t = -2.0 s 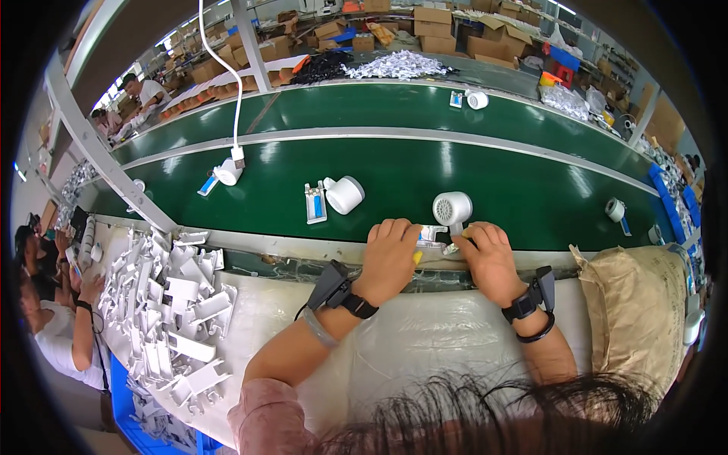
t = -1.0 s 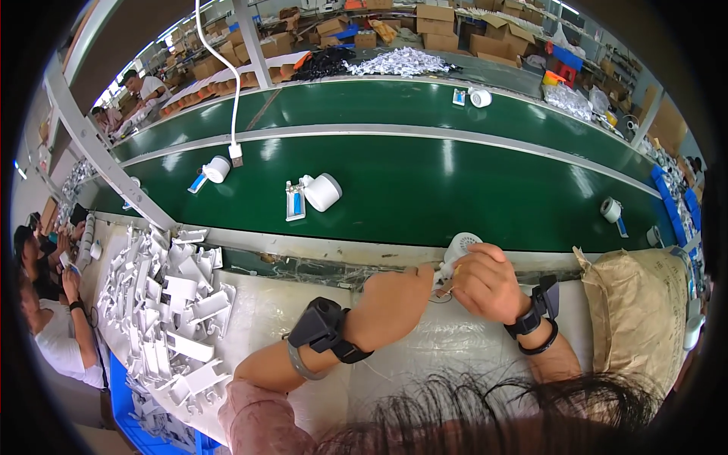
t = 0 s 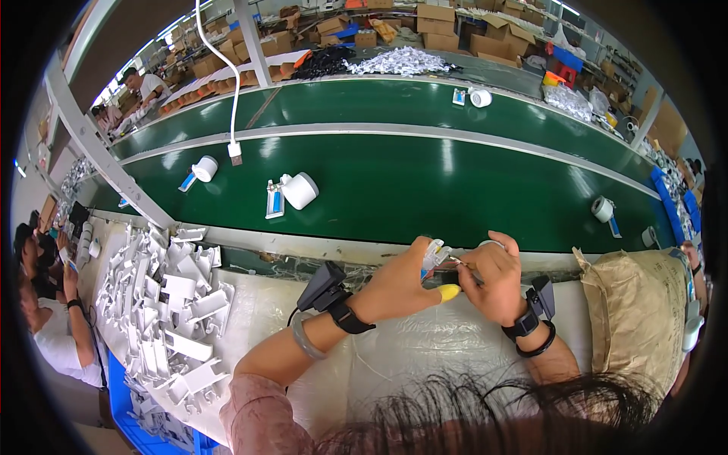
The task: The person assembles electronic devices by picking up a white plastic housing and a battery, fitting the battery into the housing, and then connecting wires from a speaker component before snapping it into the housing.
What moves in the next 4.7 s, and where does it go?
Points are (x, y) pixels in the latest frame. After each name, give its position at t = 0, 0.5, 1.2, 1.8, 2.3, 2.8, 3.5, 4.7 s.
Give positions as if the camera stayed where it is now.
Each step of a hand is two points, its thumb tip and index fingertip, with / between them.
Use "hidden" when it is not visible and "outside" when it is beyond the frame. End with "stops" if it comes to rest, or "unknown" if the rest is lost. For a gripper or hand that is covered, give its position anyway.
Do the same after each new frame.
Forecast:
left hand: (442, 281)/(435, 250) (434, 270)/(441, 258) (439, 278)/(448, 253) stops
right hand: (464, 267)/(465, 265) (462, 270)/(464, 268) (459, 275)/(461, 273) stops

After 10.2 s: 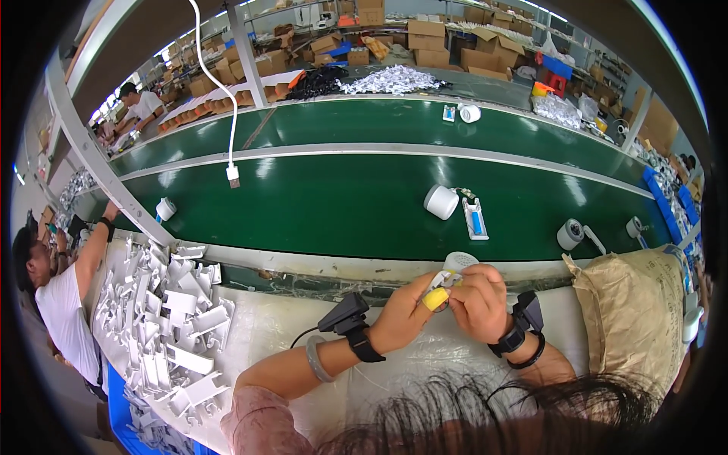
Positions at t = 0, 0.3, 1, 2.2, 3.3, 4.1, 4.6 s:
white device with round head and blue battery housing: (449, 275) (451, 276) (450, 281) (383, 240) (282, 205) stops
white device with round head and blue battery housing: (455, 207) (455, 207) (455, 207) (455, 207) (401, 193) (435, 289) (422, 284)
left hand: (439, 298)/(445, 276) (440, 298)/(445, 277) (440, 300)/(447, 276) (367, 215)/(378, 217) (421, 219)/(408, 201) (397, 317)/(411, 291) (417, 286)/(425, 273)
right hand: (450, 296)/(449, 292) (450, 297)/(449, 292) (455, 298)/(454, 294) (450, 282)/(450, 275) (442, 273)/(440, 248) (438, 298)/(440, 297) (436, 294)/(434, 285)

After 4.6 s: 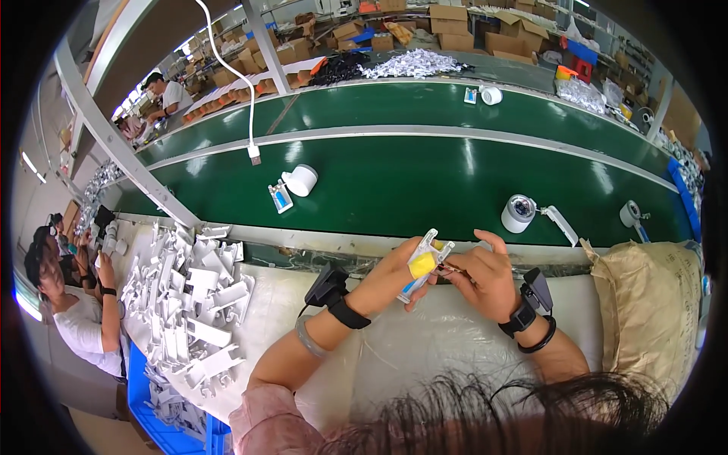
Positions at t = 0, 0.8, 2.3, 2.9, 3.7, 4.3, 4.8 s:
left hand: (431, 263)/(440, 252) (429, 273)/(440, 243) (433, 292)/(448, 263) (440, 285)/(445, 260) (438, 282)/(445, 258) (441, 280)/(447, 261) (446, 280)/(453, 266)
right hand: (450, 273)/(448, 263) (454, 275)/(455, 271) (455, 277)/(456, 275) stops

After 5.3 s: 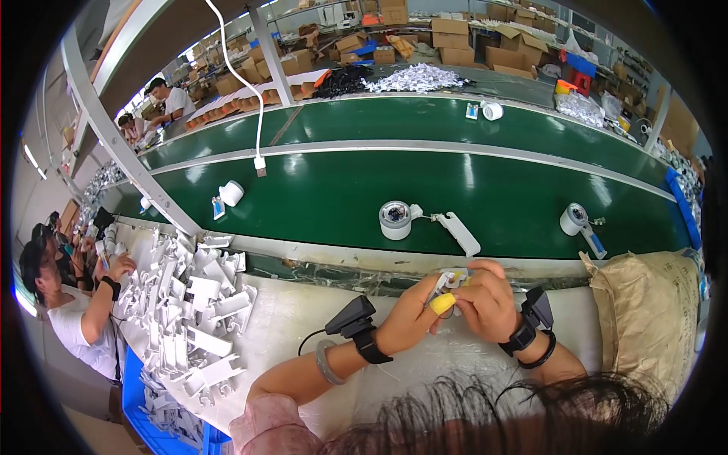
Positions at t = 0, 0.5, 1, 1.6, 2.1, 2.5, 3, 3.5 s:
white device with round head and blue battery housing: (452, 283) (451, 282) (451, 280) (449, 280) (449, 281) (450, 280) (450, 288) (481, 240)
white device with round head and loose wired housing: (422, 223) (422, 223) (422, 223) (422, 223) (422, 223) (422, 223) (422, 223) (340, 218)
left hand: (450, 298)/(457, 280) (446, 293)/(455, 284) (445, 292)/(453, 284) (443, 298)/(455, 284) (444, 301)/(453, 288) (443, 296)/(449, 290) (431, 282)/(442, 279) (367, 213)/(364, 199)
right hand: (455, 298)/(458, 294) (455, 296)/(458, 292) (454, 298)/(457, 294) (455, 296)/(457, 292) (454, 300)/(455, 293) (451, 299)/(453, 296) (447, 293)/(448, 272) (523, 316)/(499, 265)

